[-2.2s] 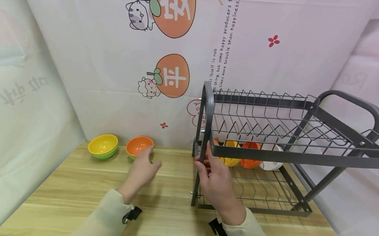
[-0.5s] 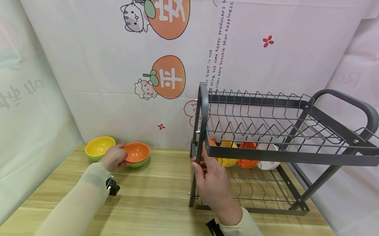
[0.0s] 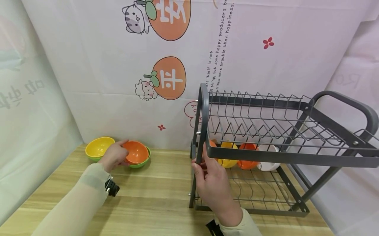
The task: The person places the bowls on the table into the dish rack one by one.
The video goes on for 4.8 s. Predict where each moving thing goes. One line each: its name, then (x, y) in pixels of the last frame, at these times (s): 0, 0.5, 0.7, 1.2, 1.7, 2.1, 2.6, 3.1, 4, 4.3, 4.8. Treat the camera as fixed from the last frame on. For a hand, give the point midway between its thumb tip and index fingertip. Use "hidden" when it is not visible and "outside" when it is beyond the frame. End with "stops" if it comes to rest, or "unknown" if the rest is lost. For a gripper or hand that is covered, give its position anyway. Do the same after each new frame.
orange plastic bowl: (136, 152) (136, 152) (135, 151) (136, 149) (143, 151) (150, 160) (157, 171) (165, 184) (172, 193) (175, 197) (182, 204)
left hand: (130, 147) (131, 148) (130, 148) (130, 146) (138, 149) (146, 157) (153, 166) (161, 176) (167, 186) (170, 189) (177, 194)
right hand: (202, 153) (202, 153) (202, 153) (202, 153) (202, 153) (202, 153) (202, 153) (202, 153) (207, 174) (198, 183) (192, 192)

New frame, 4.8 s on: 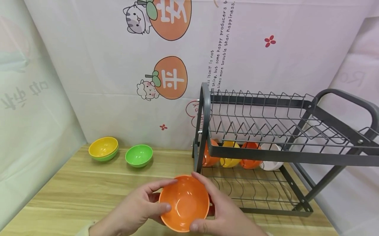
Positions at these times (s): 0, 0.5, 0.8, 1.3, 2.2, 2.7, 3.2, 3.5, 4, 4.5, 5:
orange plastic bowl: (184, 203) (188, 206) (191, 206) (211, 203) (224, 179) (219, 180) (215, 178) (212, 178) stops
left hand: (179, 194) (183, 196) (185, 196) (187, 176) (202, 166) stops
right hand: (194, 191) (195, 197) (198, 197) (218, 197) (225, 179) (221, 177) (216, 176) (212, 178) stops

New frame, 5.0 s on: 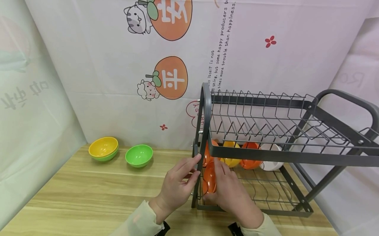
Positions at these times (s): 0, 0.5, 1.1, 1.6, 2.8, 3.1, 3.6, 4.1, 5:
right hand: (212, 177) (210, 176) (214, 168) (211, 160) (203, 156) stops

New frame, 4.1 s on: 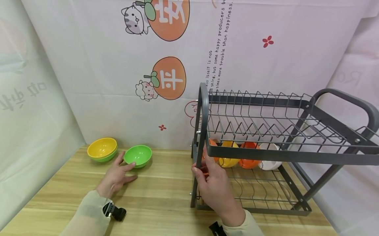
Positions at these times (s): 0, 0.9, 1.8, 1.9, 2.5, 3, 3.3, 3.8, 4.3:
green plastic bowl: (138, 156) (139, 157) (147, 161) (147, 161) (157, 164) (162, 170) (165, 174) (170, 182) (176, 190)
left hand: (133, 158) (136, 157) (144, 161) (145, 161) (154, 162) (159, 168) (162, 171) (166, 178) (173, 185)
right hand: (202, 158) (202, 157) (202, 157) (202, 157) (202, 156) (202, 157) (202, 157) (204, 162) (200, 183)

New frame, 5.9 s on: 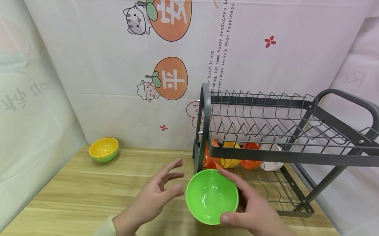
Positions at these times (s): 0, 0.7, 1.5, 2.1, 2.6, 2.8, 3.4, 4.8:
green plastic bowl: (212, 197) (250, 178) (243, 181) (239, 181) stops
left hand: (186, 171) (203, 168) stops
right hand: (222, 189) (257, 174) (244, 180) (239, 182) (236, 180) stops

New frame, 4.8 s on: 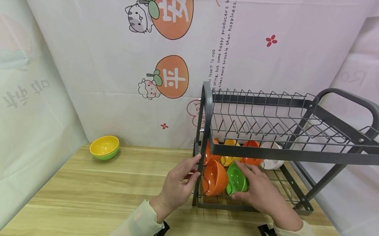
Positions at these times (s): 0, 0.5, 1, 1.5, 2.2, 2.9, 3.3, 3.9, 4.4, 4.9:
left hand: (204, 165) (205, 166) (203, 166) (181, 156) (160, 157) (129, 147) (88, 142) (89, 152) (98, 152) (101, 152)
right hand: (236, 178) (242, 168) (231, 166) (207, 163) (204, 155) stops

